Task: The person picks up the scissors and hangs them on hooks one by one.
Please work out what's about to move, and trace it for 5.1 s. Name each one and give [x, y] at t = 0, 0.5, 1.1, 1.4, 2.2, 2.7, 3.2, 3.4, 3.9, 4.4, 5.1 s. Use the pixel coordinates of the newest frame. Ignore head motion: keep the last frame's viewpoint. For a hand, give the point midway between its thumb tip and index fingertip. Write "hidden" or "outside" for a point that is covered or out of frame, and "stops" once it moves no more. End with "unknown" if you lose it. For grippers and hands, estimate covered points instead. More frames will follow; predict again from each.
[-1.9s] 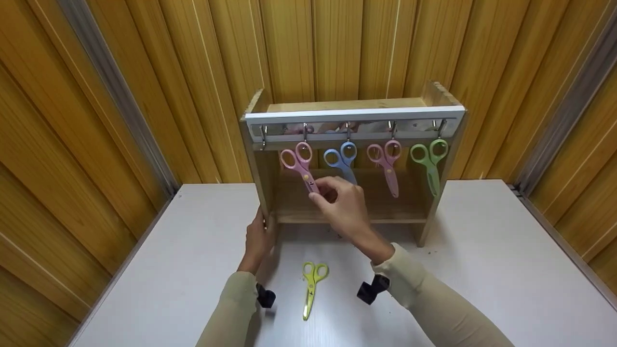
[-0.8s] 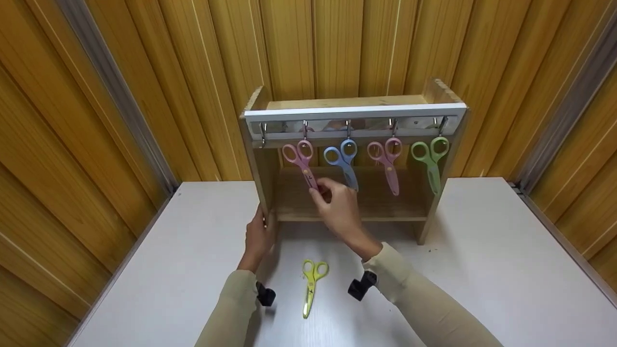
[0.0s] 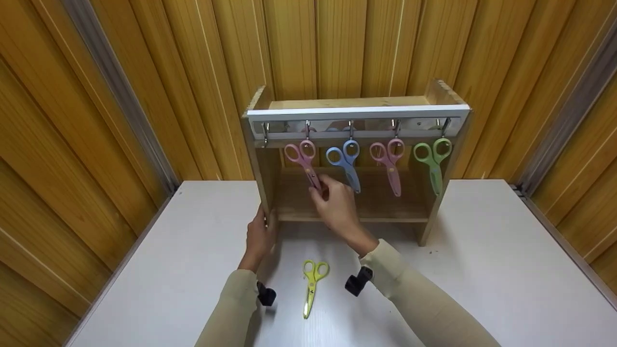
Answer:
yellow scissors: [313, 284] [313, 284] [313, 284] [313, 284] [313, 284] [313, 284] [313, 284] [313, 284] [312, 284] [321, 288] [336, 283]
right hand: [315, 190] [319, 191] [323, 225] [318, 246] [318, 289] [318, 295] [317, 298] [317, 296] [317, 292] [328, 294] [351, 294]

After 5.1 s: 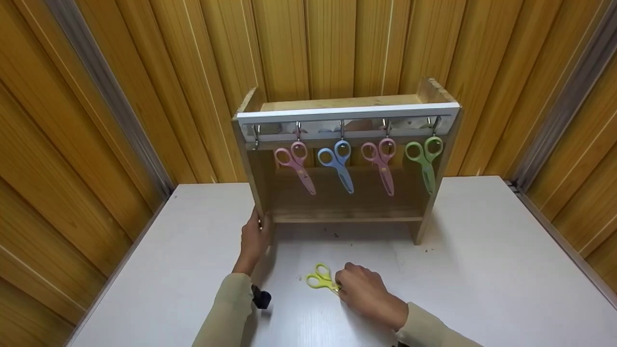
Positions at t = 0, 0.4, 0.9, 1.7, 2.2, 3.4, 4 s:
yellow scissors: [331, 284] [332, 283] [329, 283] [328, 286] [318, 254] [266, 174] [267, 173]
right hand: [347, 295] [347, 294] [343, 291] [341, 293] [333, 262] [279, 187] [278, 185]

